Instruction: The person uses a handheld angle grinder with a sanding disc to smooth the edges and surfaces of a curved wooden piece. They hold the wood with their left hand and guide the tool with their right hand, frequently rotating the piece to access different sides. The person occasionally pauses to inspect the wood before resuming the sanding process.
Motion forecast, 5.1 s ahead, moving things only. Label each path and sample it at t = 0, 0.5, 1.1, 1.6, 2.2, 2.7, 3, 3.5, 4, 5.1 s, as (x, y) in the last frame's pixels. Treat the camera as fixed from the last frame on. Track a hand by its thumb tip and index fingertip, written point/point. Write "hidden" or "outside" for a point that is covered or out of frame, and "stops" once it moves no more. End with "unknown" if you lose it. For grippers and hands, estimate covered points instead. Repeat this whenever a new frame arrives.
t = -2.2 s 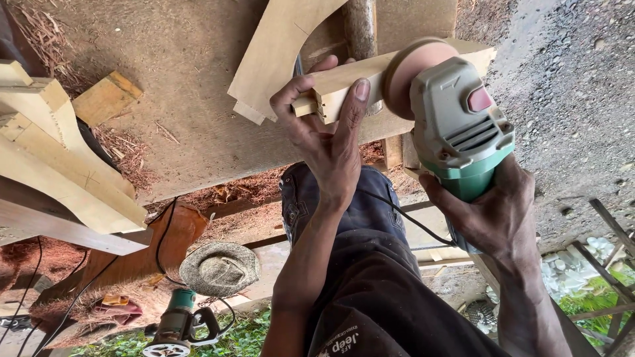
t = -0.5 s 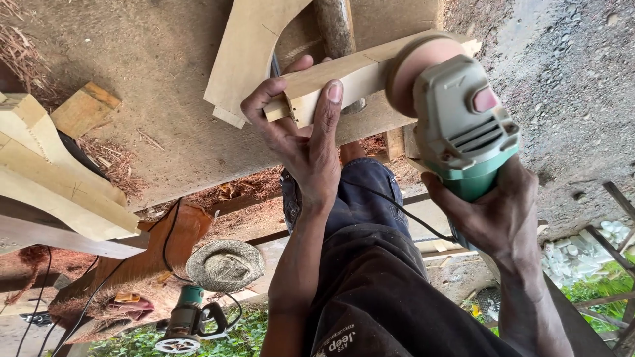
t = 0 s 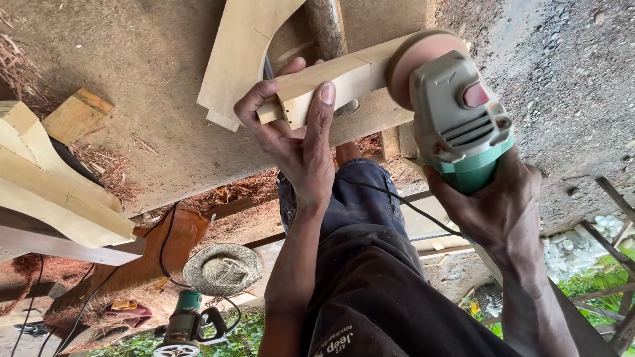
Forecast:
green and grey angle grinder with sanding disc: (462, 139) (523, 132) (523, 132) (472, 134) (527, 126) (500, 132) (537, 127) (511, 129) (498, 134) (520, 128)
curved pale wooden piece with tenons: (361, 76) (375, 73) (375, 69) (370, 68) (377, 67) (387, 65) (389, 65) (392, 63) stops
left hand: (326, 94)/(277, 90) (327, 91)/(282, 89) (329, 93)/(283, 89) (329, 92)/(279, 87) (330, 89)/(284, 84) (335, 89)/(292, 85) (335, 92)/(296, 86) (339, 92)/(299, 86) (343, 88)/(301, 87) (343, 88)/(303, 85)
right hand: (428, 168)/(482, 116) (473, 161)/(521, 144) (473, 162)/(521, 133) (437, 163)/(494, 119) (476, 156)/(525, 132) (463, 159)/(510, 133) (488, 154)/(530, 136) (474, 158)/(516, 138) (473, 164)/(510, 136) (484, 157)/(518, 129)

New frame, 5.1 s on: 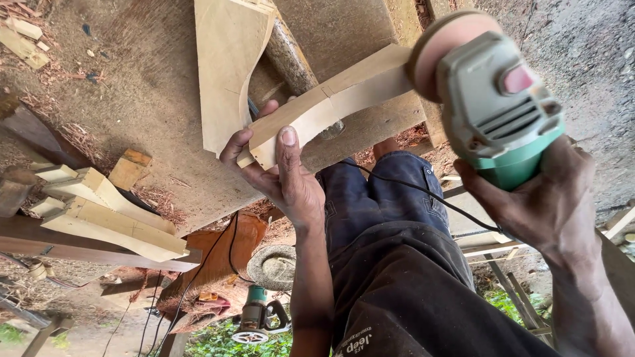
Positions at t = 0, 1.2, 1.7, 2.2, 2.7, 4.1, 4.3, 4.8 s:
green and grey angle grinder with sanding disc: (502, 132) (449, 146) (463, 139) (445, 144) (527, 124) (546, 159) (543, 165) (531, 173)
curved pale wooden piece with tenons: (333, 99) (312, 109) (303, 110) (304, 107) (322, 117) (309, 103) (315, 153) (355, 170)
left hand: (284, 133)/(251, 137) (284, 137)/(240, 137) (276, 136)/(232, 138) (273, 136)/(233, 138) (292, 155)/(242, 150) (269, 154)/(264, 143) (315, 200)/(283, 207) (396, 211)/(360, 235)
right hand: (462, 168)/(503, 132) (412, 177)/(466, 122) (425, 172)/(479, 130) (409, 174)/(464, 125) (470, 161)/(518, 127) (505, 187)/(542, 173) (503, 190)/(539, 175) (492, 194)/(530, 174)

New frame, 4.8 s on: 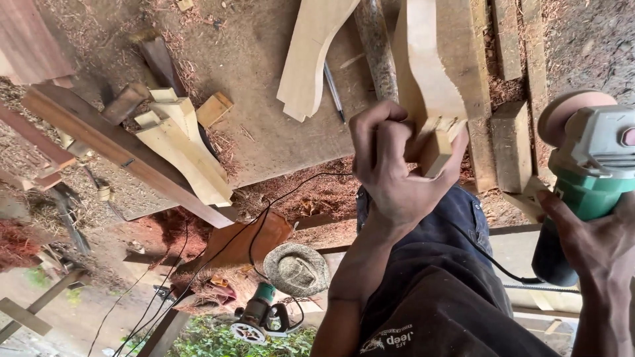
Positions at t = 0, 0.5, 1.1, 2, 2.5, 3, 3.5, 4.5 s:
green and grey angle grinder with sanding disc: (589, 178) (593, 188) outside outside outside outside outside outside
curved pale wooden piece with tenons: (427, 74) (397, 72) (434, 239) outside outside outside (112, 293) (381, 262)
left hand: (454, 125)/(417, 139) (349, 116)/(328, 108) (425, 207)/(446, 212) outside/(285, 345) outside outside (68, 325)/(84, 253) (358, 278)/(409, 260)
right hand: (542, 194)/(588, 183) (552, 200)/(576, 198) outside outside outside outside outside outside

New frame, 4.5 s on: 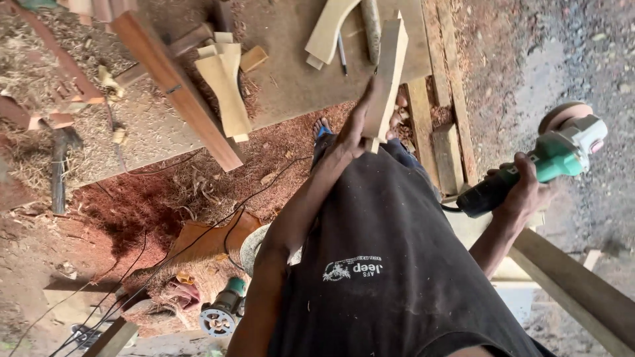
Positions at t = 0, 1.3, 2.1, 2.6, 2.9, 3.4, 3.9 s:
green and grey angle grinder with sanding disc: (544, 161) (469, 107) (442, 63) (434, 61) (444, 64) (448, 59) (453, 56)
curved pale wooden piece with tenons: (386, 81) (406, 69) (400, 41) (392, 42) (397, 39) (400, 36) (404, 34)
left hand: (375, 87)/(398, 85) (378, 91)/(371, 67) (365, 69)/(371, 40) (363, 67)/(371, 38) (361, 66)/(371, 38) (357, 65)/(371, 37) (356, 65)/(371, 38)
right hand: (519, 156)/(526, 155) (441, 122)/(463, 114) (422, 82)/(442, 70) (416, 80)/(432, 67) (426, 84)/(450, 74) (430, 80)/(450, 68) (436, 76)/(459, 56)

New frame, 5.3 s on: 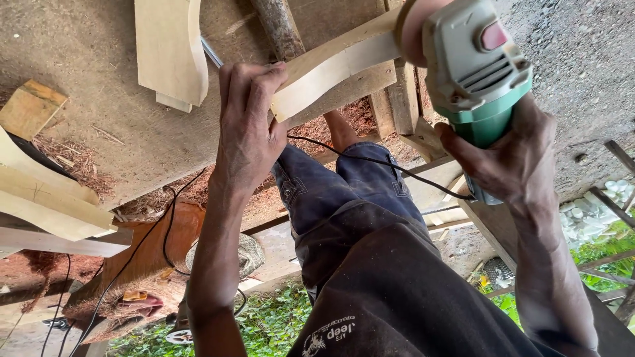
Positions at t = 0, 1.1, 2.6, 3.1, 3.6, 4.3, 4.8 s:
green and grey angle grinder with sanding disc: (476, 89) (432, 113) (513, 97) (492, 95) (496, 90) (499, 132) (497, 133)
curved pale wooden piece with tenons: (355, 56) (344, 62) (359, 55) (360, 53) (360, 50) (334, 25) (338, 33)
left hand: (270, 116)/(285, 72) (268, 118)/(282, 75) (267, 113)/(288, 71) (268, 111)/(290, 69) (270, 112)/(290, 68) (283, 61)/(239, 21) (284, 71)/(237, 25)
right hand: (445, 130)/(482, 92) (409, 148)/(446, 110) (470, 129)/(516, 106) (462, 129)/(500, 98) (462, 121)/(498, 92) (470, 152)/(494, 146) (468, 153)/(488, 145)

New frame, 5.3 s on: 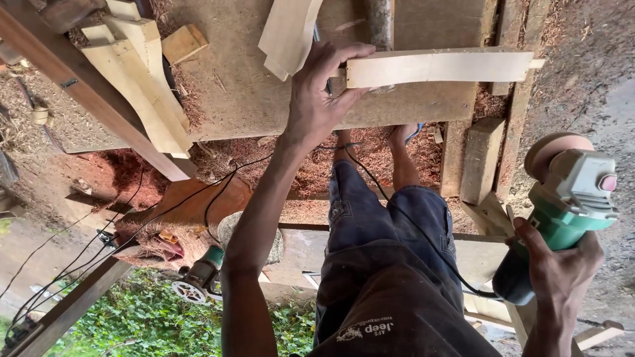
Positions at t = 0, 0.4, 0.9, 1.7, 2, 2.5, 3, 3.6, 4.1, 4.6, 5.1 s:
green and grey angle grinder with sanding disc: (561, 210) (562, 199) (575, 149) (601, 137) (493, 150) (436, 145) (452, 146) (442, 147) (470, 140) (446, 135) (476, 134)
curved pale wooden piece with tenons: (437, 67) (441, 67) (439, 64) (443, 66) (434, 70) (438, 54) (444, 55) (445, 53) (448, 56) (449, 51) (452, 59)
left hand: (371, 87)/(366, 51) (360, 87)/(369, 51) (358, 88)/(376, 46) (358, 85)/(372, 53) (365, 97)/(372, 54) (363, 83)/(370, 51) (358, 91)/(371, 56) stops
right hand: (520, 223)/(550, 228) (506, 213)/(538, 217) (519, 173)/(566, 161) (526, 166)/(572, 158) (441, 177)/(476, 166) (396, 173)/(437, 154) (411, 170)/(451, 156) (404, 172)/(443, 160) (424, 163)/(463, 153) (409, 163)/(453, 142) (432, 163)/(472, 145)

